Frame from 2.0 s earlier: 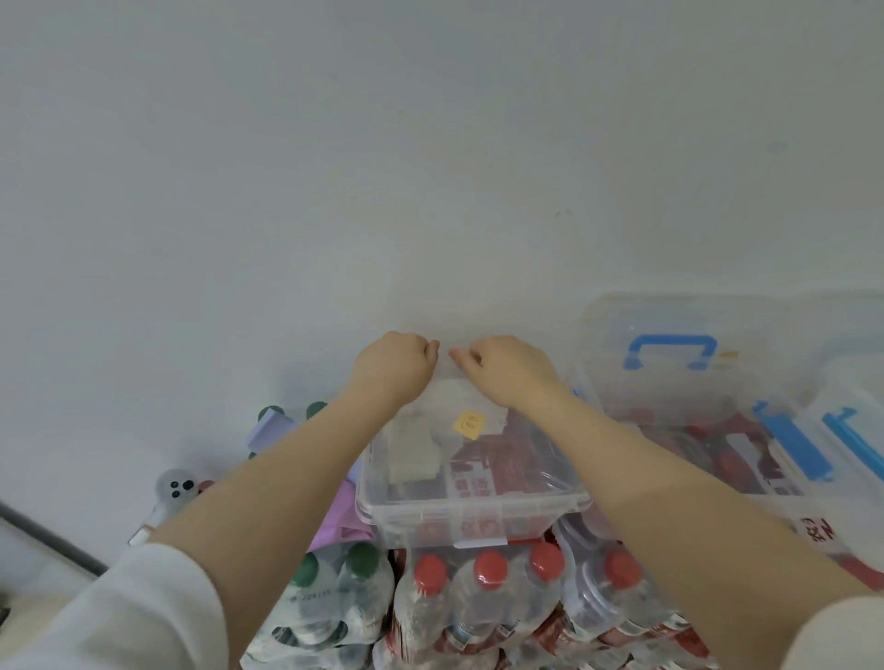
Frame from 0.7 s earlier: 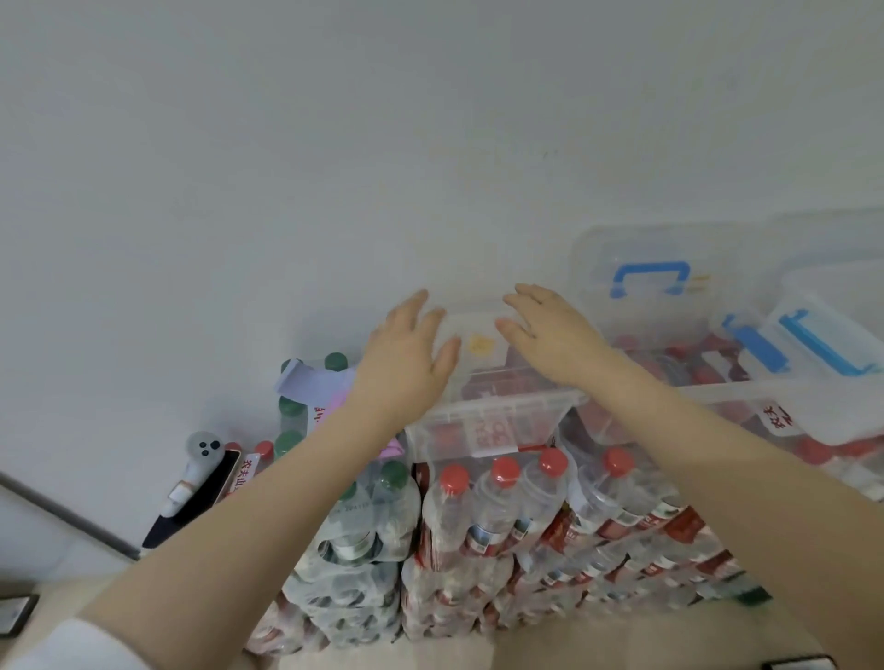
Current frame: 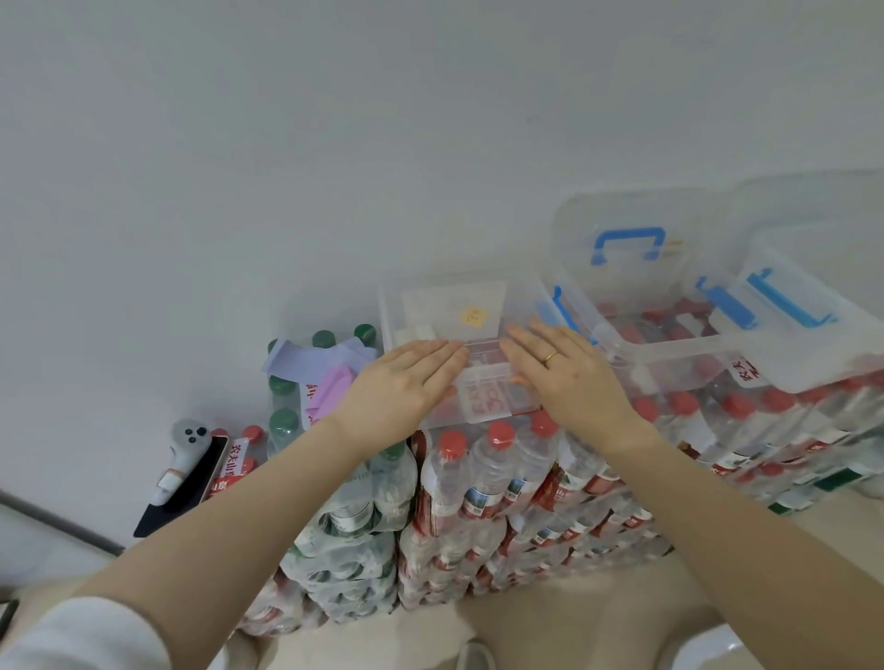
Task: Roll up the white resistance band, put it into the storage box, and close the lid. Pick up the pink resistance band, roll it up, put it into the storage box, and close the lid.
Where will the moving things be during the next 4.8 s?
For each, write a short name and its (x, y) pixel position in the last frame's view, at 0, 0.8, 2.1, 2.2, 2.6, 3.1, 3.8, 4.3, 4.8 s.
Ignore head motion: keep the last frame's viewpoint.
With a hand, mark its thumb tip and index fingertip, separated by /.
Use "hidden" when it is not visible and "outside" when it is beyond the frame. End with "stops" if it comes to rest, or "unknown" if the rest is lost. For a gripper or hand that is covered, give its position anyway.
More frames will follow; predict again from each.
pink resistance band: (329, 394) (323, 413) (376, 531) (410, 545) (654, 565) outside outside outside outside
left hand: (446, 381)/(453, 355) (276, 378)/(296, 354) (371, 470)/(376, 469) (396, 487)/(408, 495) (638, 536)/(648, 537) outside/(878, 441) outside outside outside
right hand: (513, 366)/(514, 345) (316, 377)/(315, 388) (388, 456)/(398, 455) (440, 485)/(445, 504) (720, 526)/(719, 548) outside outside outside outside

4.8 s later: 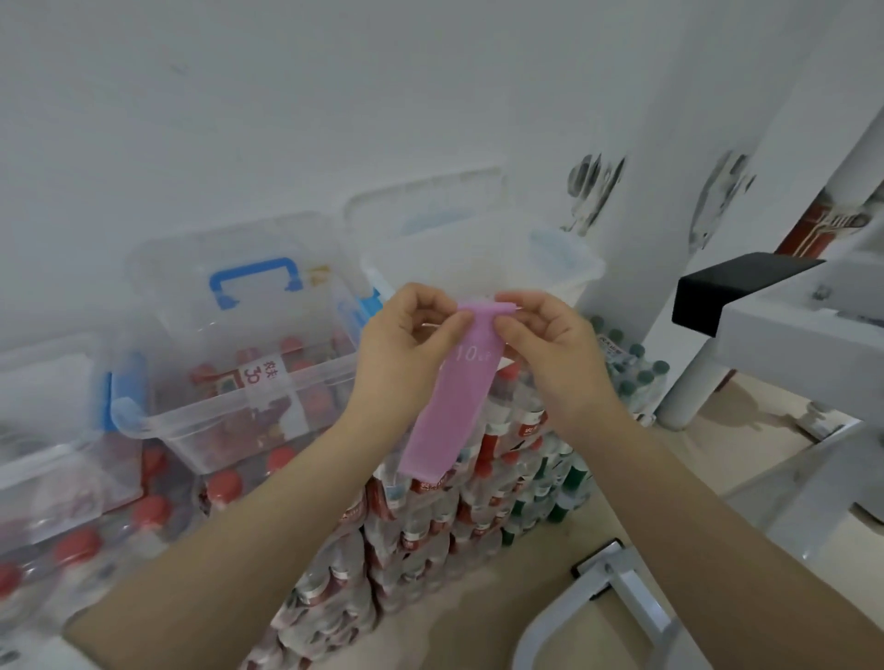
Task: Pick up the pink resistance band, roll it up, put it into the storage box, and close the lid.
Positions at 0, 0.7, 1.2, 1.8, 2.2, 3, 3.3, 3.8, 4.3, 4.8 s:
pink resistance band: (456, 390) (418, 404) (397, 422) (411, 415) (404, 421) (413, 431) (419, 431) (418, 440) (406, 410) (423, 420)
left hand: (464, 309)/(457, 306) (402, 334)/(405, 332) (382, 341)/(388, 325) (383, 329)/(389, 330) (390, 341)/(396, 340) (399, 357)/(407, 357) (398, 354)/(404, 349) (399, 358)/(399, 349) (399, 344)/(397, 343) (407, 349)/(409, 357)
right hand: (492, 321)/(495, 296) (442, 321)/(438, 320) (413, 333)/(409, 332) (417, 323)/(411, 324) (427, 341)/(423, 337) (433, 358)/(427, 355) (422, 354)/(422, 348) (423, 347)/(421, 345) (421, 348)/(416, 350) (432, 354)/(428, 348)

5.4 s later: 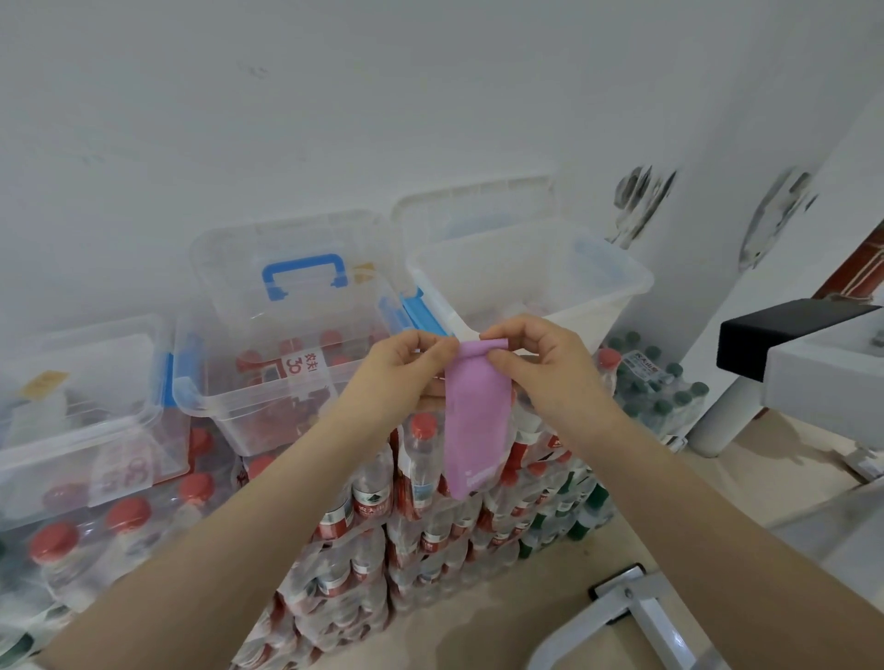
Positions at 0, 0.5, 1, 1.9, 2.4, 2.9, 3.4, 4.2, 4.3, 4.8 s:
pink resistance band: (477, 414) (480, 402) (489, 404) (457, 411) (439, 416) (366, 427) (311, 374) (304, 351) (309, 345) (319, 296)
left hand: (456, 341)/(461, 350) (459, 337)/(463, 336) (470, 346)/(485, 331) (454, 332)/(460, 335) (412, 349)/(409, 325) (351, 362)/(360, 362) (288, 313)/(313, 329) (269, 297)/(292, 311) (275, 292)/(297, 314) (291, 306)/(294, 293)
right hand: (487, 348)/(478, 339) (501, 347)/(497, 337) (504, 340)/(494, 317) (468, 336)/(468, 333) (424, 343)/(422, 345) (367, 355)/(359, 349) (317, 334)/(314, 320) (297, 316)/(292, 301) (299, 313)/(293, 295) (320, 277)/(312, 285)

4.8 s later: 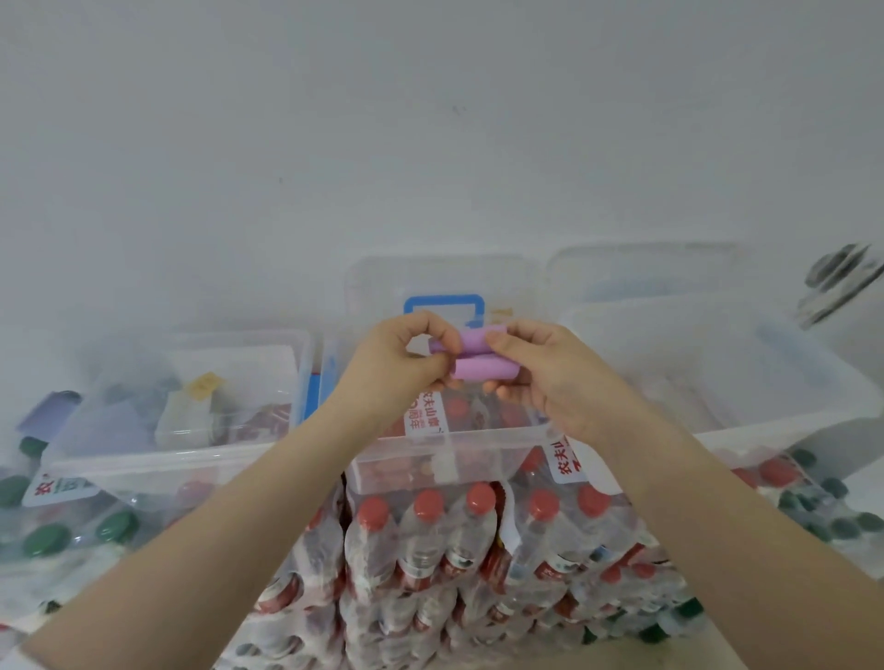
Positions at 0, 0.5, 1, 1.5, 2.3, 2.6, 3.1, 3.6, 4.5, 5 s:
pink resistance band: (479, 354) (476, 336) (492, 362) (474, 350) (466, 339) (453, 350) (444, 384) (369, 391) (383, 420) (383, 420)
clear box lid with blue handle: (443, 301) (443, 301) (443, 301) (443, 301) (443, 301) (443, 301) (443, 301) (443, 301) (436, 306) (426, 283)
left hand: (447, 359)/(460, 350) (455, 338)/(458, 339) (489, 420)/(498, 317) (487, 388)/(470, 297) (465, 372)/(456, 278) (461, 381)/(456, 279) (453, 393)/(469, 307) (369, 398)/(359, 363) (379, 453)/(359, 340) (383, 453)/(343, 331)
right hand: (483, 332)/(471, 338) (479, 326)/(483, 299) (470, 346)/(467, 321) (465, 355)/(464, 328) (447, 354)/(468, 314) (474, 356)/(458, 346) (430, 362)/(436, 367) (376, 402)/(382, 404) (449, 292)/(445, 242) (456, 249)/(452, 239)

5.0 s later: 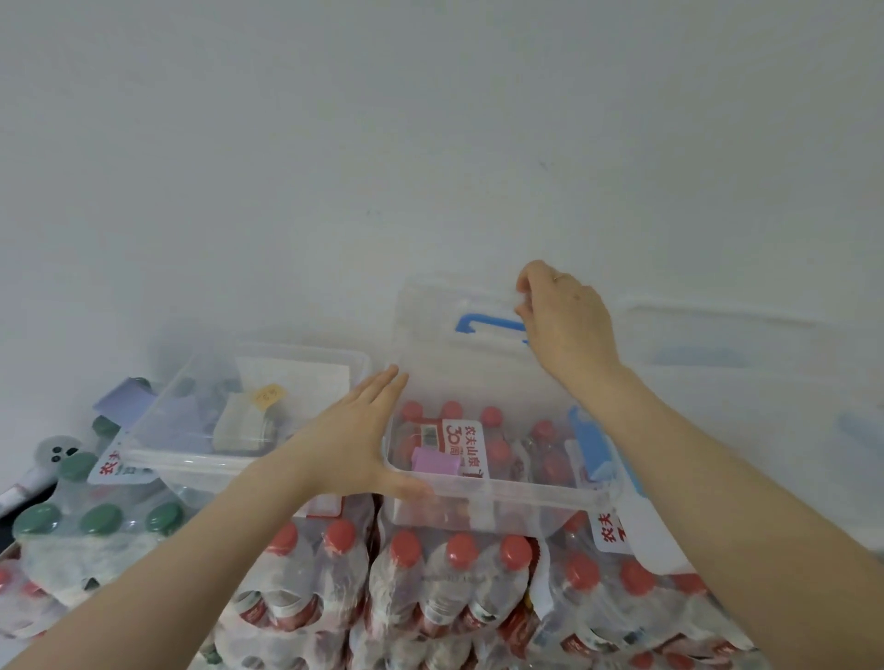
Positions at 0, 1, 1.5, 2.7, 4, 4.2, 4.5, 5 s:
clear box lid with blue handle: (495, 326) (491, 421) (484, 420) (462, 425) (501, 414) (496, 414) (495, 413) (489, 403)
left hand: (436, 497)/(408, 362) (422, 492)/(440, 449) (473, 510)/(497, 467) (455, 511)/(473, 476) (423, 391)/(398, 409) (402, 396)/(385, 411) (400, 391)/(395, 380) (51, 525)/(87, 497)
right hand: (531, 299)/(528, 288) (563, 525)/(565, 445) (542, 511)/(571, 454) (576, 445)/(565, 436) (517, 480)/(514, 449) (519, 485)/(500, 457) (473, 502)/(485, 447) (150, 566)/(151, 567)

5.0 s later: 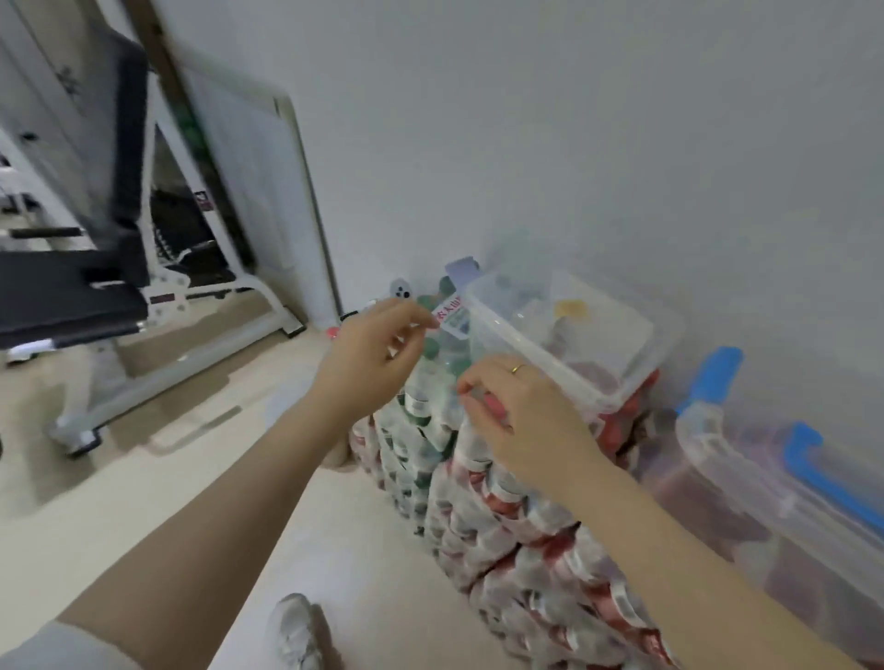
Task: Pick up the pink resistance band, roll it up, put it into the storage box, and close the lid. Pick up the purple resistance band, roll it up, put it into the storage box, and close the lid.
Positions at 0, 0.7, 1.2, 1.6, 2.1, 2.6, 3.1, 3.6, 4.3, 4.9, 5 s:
purple resistance band: (464, 273) (464, 273) (441, 265) (435, 257) (336, 292) (300, 611) outside outside outside outside outside
left hand: (419, 329)/(438, 323) (270, 262)/(290, 261) (355, 231)/(372, 232) (370, 232)/(386, 236) (338, 275)/(373, 273) (364, 572)/(384, 617) unknown
right hand: (462, 391)/(456, 393) (358, 310)/(374, 301) (446, 273)/(469, 266) (443, 257)/(453, 267) (338, 267)/(338, 252) outside/(306, 669) unknown

